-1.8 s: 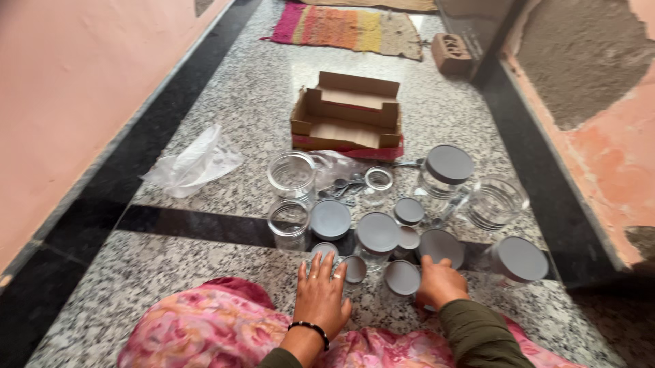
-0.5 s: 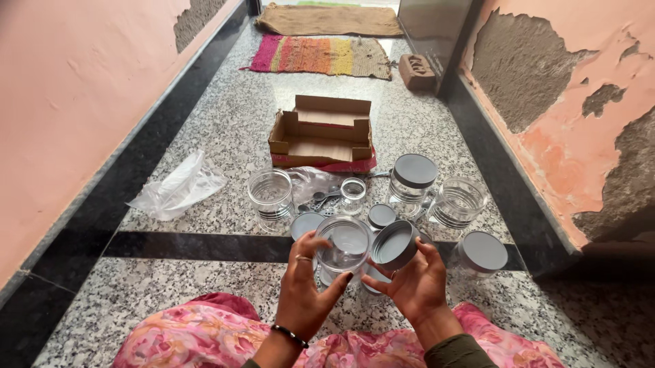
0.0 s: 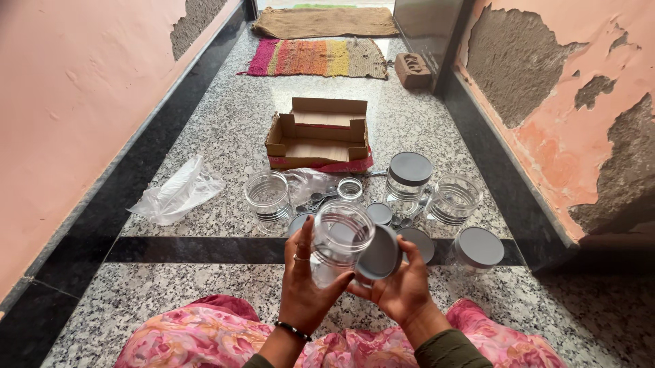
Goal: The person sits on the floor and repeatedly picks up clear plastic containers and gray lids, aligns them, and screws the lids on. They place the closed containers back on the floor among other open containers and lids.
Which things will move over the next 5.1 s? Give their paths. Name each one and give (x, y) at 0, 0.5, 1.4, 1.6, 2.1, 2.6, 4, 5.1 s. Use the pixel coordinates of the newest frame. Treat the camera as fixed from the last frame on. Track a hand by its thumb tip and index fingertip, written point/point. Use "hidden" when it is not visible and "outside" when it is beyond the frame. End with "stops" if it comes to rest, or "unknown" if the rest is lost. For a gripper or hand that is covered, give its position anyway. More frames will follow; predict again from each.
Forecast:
medium clear plastic jar: (340, 241) (345, 263) (339, 268) (338, 266) (329, 273) (330, 279) (326, 281) (327, 285)
medium gray lid: (378, 252) (379, 240) (371, 252) (374, 252) (367, 264) (365, 270) (362, 273) (363, 278)
left hand: (355, 277)/(308, 219) (351, 290)/(325, 244) (312, 251)/(314, 252) (319, 251)/(311, 245) (311, 256)/(304, 251) (312, 260)/(308, 257) stops
right hand: (402, 240)/(369, 237) (391, 241)/(383, 220) (375, 260)/(371, 221) (380, 255)/(374, 222) (375, 280)/(365, 230) (373, 279)/(364, 238) (367, 278)/(361, 242) (365, 278)/(361, 248)

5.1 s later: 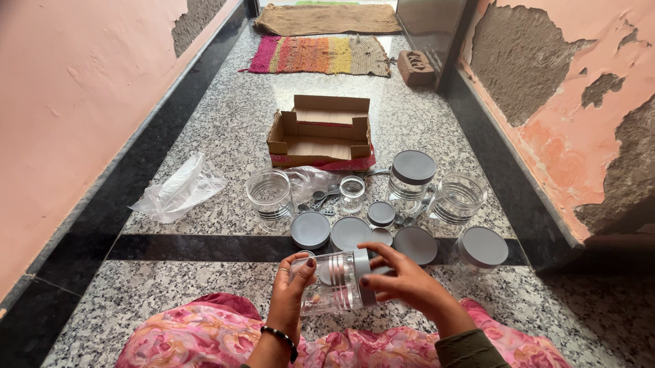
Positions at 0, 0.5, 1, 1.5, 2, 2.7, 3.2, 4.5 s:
medium clear plastic jar: (327, 283) (330, 281) (329, 278) (326, 279) (341, 279) (248, 250) (255, 254) (258, 258)
medium gray lid: (364, 277) (367, 274) (368, 273) (364, 273) (365, 265) (243, 235) (252, 240) (254, 244)
large clear plastic jar: (270, 194) (270, 194) (270, 194) (270, 194) (270, 194) (270, 194) (270, 194) (255, 185)
left hand: (311, 262)/(307, 258) (313, 262)/(306, 254) (322, 264)/(308, 247) (313, 263)/(304, 250) (352, 309)/(331, 255) (273, 252)/(226, 243) (280, 258)/(236, 245) (268, 203)/(255, 202)
right hand: (367, 276)/(362, 247) (368, 263)/(367, 249) (365, 274)/(363, 239) (366, 267)/(362, 241) (359, 276)/(368, 234) (359, 258)/(368, 232) (376, 246)/(380, 231) (370, 248)/(374, 235)

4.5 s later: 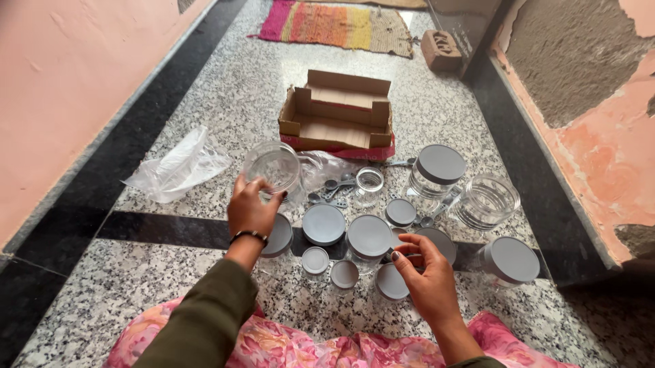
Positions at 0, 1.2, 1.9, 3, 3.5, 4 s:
large clear plastic jar: (272, 174) (239, 180) (298, 201) (345, 228) (329, 234) (343, 270)
large gray lid: (323, 224) (316, 216) (385, 211) (390, 268) (405, 252) (404, 261)
left hand: (283, 193)/(268, 191) (263, 219)/(246, 219) (310, 244)/(292, 238) (355, 248)/(310, 225) (308, 247)/(280, 224) (285, 251)/(302, 233)
right hand: (395, 255)/(399, 240) (310, 243)/(311, 199) (412, 204)/(381, 195) (417, 257)/(377, 250) (427, 247)/(396, 227) (412, 267)/(404, 213)

